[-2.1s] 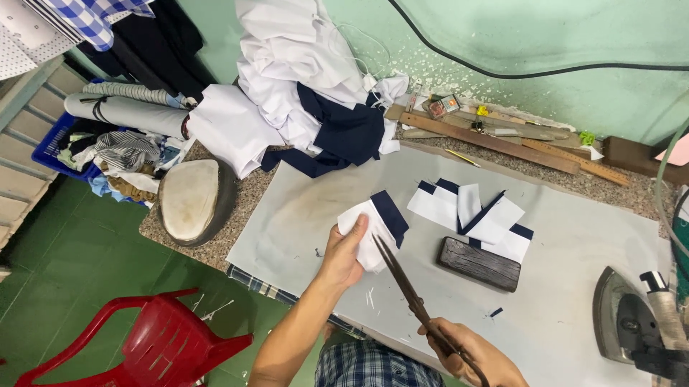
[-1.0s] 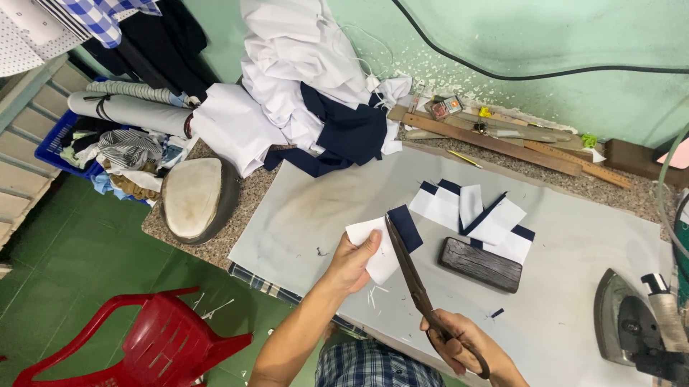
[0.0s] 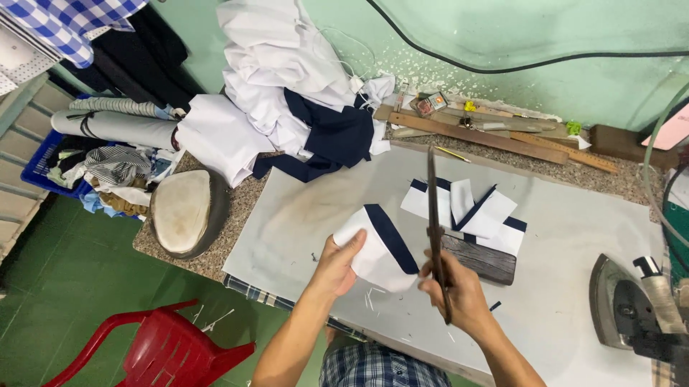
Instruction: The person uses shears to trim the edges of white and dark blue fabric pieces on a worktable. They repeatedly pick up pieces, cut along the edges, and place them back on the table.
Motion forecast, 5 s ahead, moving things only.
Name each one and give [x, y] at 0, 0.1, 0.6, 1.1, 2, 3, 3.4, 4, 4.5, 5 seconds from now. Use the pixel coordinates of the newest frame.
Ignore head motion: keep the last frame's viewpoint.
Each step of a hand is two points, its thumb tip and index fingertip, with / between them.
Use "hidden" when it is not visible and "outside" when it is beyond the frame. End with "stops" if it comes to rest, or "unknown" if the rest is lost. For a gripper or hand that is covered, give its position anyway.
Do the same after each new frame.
large dark metal shears: [435, 233] [423, 266] [417, 299] [415, 294] [418, 296] [449, 127] [445, 132] [424, 309] [428, 304] [432, 303]
white fabric piece with navy band: [378, 247] [372, 244] [366, 226] [371, 232] [371, 235] [410, 242] [411, 260] [376, 225] [377, 231] [380, 232]
left hand: [363, 233]/[373, 228] [353, 225]/[362, 220] [361, 225]/[365, 216] [363, 226]/[368, 217] [364, 229]/[370, 221] [414, 278]/[415, 267] [406, 264]/[408, 257] [369, 222]/[374, 217] [373, 228]/[376, 222] [375, 229]/[380, 223]
right hand: [421, 285]/[425, 254] [434, 314]/[417, 295] [445, 324]/[415, 334] [436, 330]/[421, 328] [439, 329]/[420, 328] [412, 177]/[435, 159] [419, 178]/[443, 167] [465, 338]/[421, 345] [445, 331]/[430, 341] [447, 335]/[433, 339]

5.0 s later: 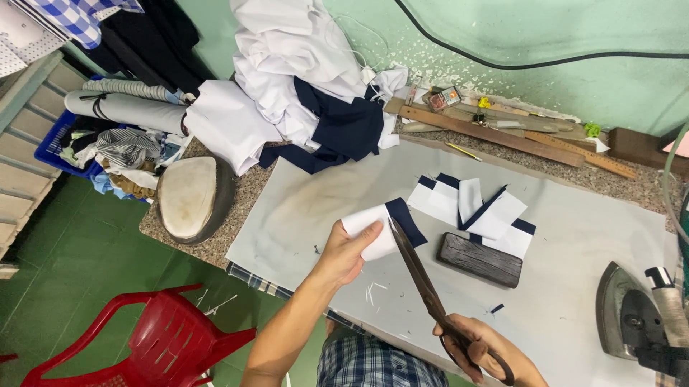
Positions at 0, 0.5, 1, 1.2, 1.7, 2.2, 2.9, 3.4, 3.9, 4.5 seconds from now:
large dark metal shears: [433, 302] [432, 301] [451, 293] [480, 197] [414, 205] [425, 179] [419, 169] [419, 144] [434, 268] [441, 314]
white fabric piece with navy band: [383, 228] [382, 230] [379, 227] [419, 244] [451, 261] [436, 236] [451, 224] [444, 233] [371, 204] [402, 215]
left hand: [379, 225]/[384, 219] [378, 227]/[382, 221] [367, 220]/[369, 209] [405, 227]/[409, 221] [421, 256]/[426, 198] [421, 268]/[412, 263] [464, 239]/[425, 199] [437, 267]/[416, 279] [376, 202]/[383, 200] [395, 221]/[404, 216]
right hand: [446, 335]/[431, 339] [462, 336]/[433, 335] [464, 345]/[452, 319] [418, 255]/[448, 227] [446, 253]/[445, 223] [473, 208]/[468, 191] [467, 197]/[457, 182] [452, 178]/[459, 155] [451, 314]/[434, 299] [484, 350]/[437, 349]

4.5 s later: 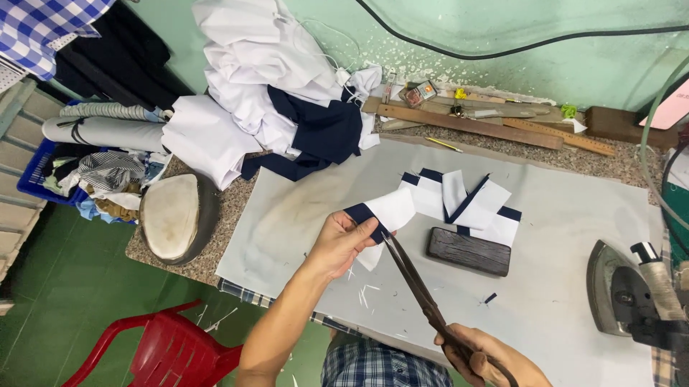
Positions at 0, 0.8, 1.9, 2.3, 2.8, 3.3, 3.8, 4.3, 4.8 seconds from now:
white fabric piece with navy band: [383, 216] [391, 215] [391, 216] [400, 225] [398, 225] [409, 234] [390, 221] [396, 224] [396, 224]
left hand: [376, 223]/[386, 216] [383, 239]/[381, 233] [385, 243]/[385, 243] [390, 253]/[390, 250] [388, 252]/[391, 248] [394, 262]/[403, 249] [366, 213]/[358, 234] [366, 217]/[365, 245] [364, 215]/[368, 247]
right hand: [475, 345]/[431, 347] [455, 346]/[441, 344] [454, 344]/[442, 347] [503, 337]/[441, 344] [461, 333]/[445, 341] [453, 335]/[441, 344] [504, 345]/[439, 351] [506, 338]/[438, 345] [464, 339]/[442, 338]

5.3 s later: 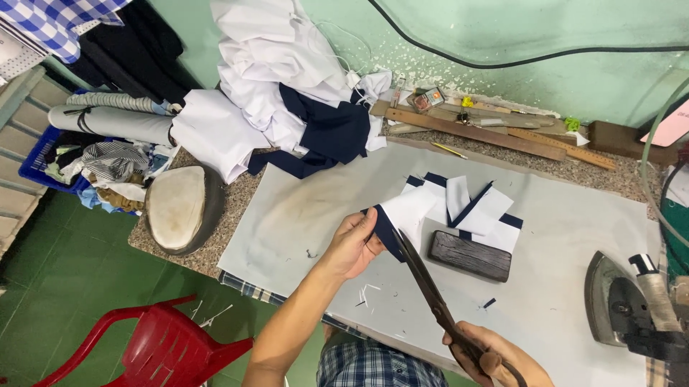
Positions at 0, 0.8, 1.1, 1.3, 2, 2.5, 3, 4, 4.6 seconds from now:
white fabric piece with navy band: [401, 219] [408, 233] [407, 230] [410, 239] [402, 231] [401, 228] [402, 227] [383, 211] [373, 196]
left hand: [371, 210]/[381, 232] [376, 225]/[396, 241] [378, 228]/[399, 241] [381, 234]/[398, 251] [373, 216]/[367, 243] [373, 215]/[373, 244] [372, 209]/[371, 232] [373, 207]/[348, 231] [352, 188]/[369, 187]
right hand: [477, 340]/[441, 347] [455, 340]/[442, 340] [494, 344]/[437, 348] [453, 342]/[438, 342] [452, 339]/[437, 342] [453, 345]/[439, 341] [456, 339]/[438, 339] [486, 347]/[432, 342] [458, 347]/[437, 333]

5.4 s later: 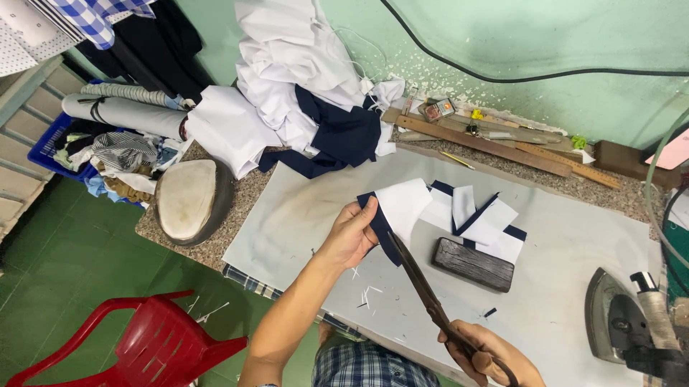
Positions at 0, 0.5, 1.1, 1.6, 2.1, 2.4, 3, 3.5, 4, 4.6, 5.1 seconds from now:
white fabric piece with navy band: [395, 213] [396, 215] [407, 225] [406, 222] [408, 221] [403, 221] [407, 224] [403, 222] [407, 230] [401, 221] [405, 228]
left hand: [373, 200]/[393, 204] [375, 201]/[393, 206] [382, 212]/[396, 230] [382, 212]/[386, 231] [377, 205]/[393, 218] [379, 207]/[396, 218] [383, 211]/[394, 232] [381, 209]/[376, 240] [382, 214]/[377, 240] [379, 209]/[362, 237] [381, 213]/[383, 240]
right hand: [449, 343]/[436, 346] [476, 346]/[436, 343] [479, 339]/[432, 337] [450, 335]/[434, 340] [447, 336]/[432, 337] [457, 332]/[432, 339] [445, 334]/[434, 337] [444, 334]/[433, 338] [468, 341]/[432, 340] [444, 337]/[432, 338] [470, 340]/[432, 337]

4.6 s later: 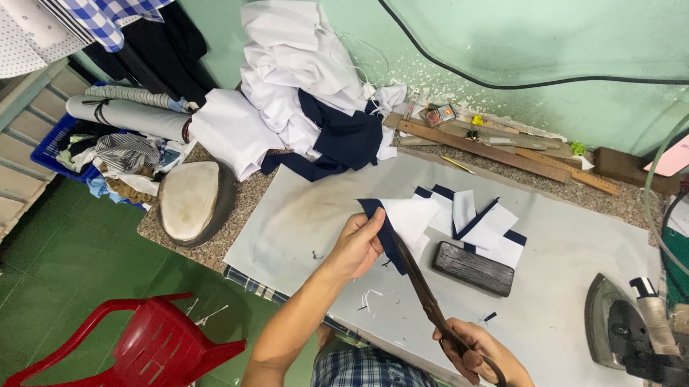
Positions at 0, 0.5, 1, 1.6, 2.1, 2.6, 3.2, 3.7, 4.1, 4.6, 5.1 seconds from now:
white fabric piece with navy band: [402, 224] [406, 231] [409, 230] [403, 223] [410, 231] [413, 233] [408, 222] stops
left hand: [380, 211]/[364, 239] [382, 216]/[384, 242] [385, 217]/[389, 246] [383, 212]/[392, 233] [385, 218]/[380, 251] [384, 225]/[380, 255] [382, 218]/[371, 245] [388, 227]/[381, 251] [383, 215]/[403, 211] [383, 217]/[402, 210] [381, 217]/[395, 227]
right hand: [444, 340]/[432, 342] [471, 343]/[432, 340] [449, 335]/[432, 337] [441, 336]/[430, 337] [444, 345]/[432, 337] [478, 344]/[426, 339] [483, 340]/[426, 339] [438, 335]/[426, 334] [438, 332]/[421, 334] [475, 338]/[420, 336] [478, 342]/[418, 336]

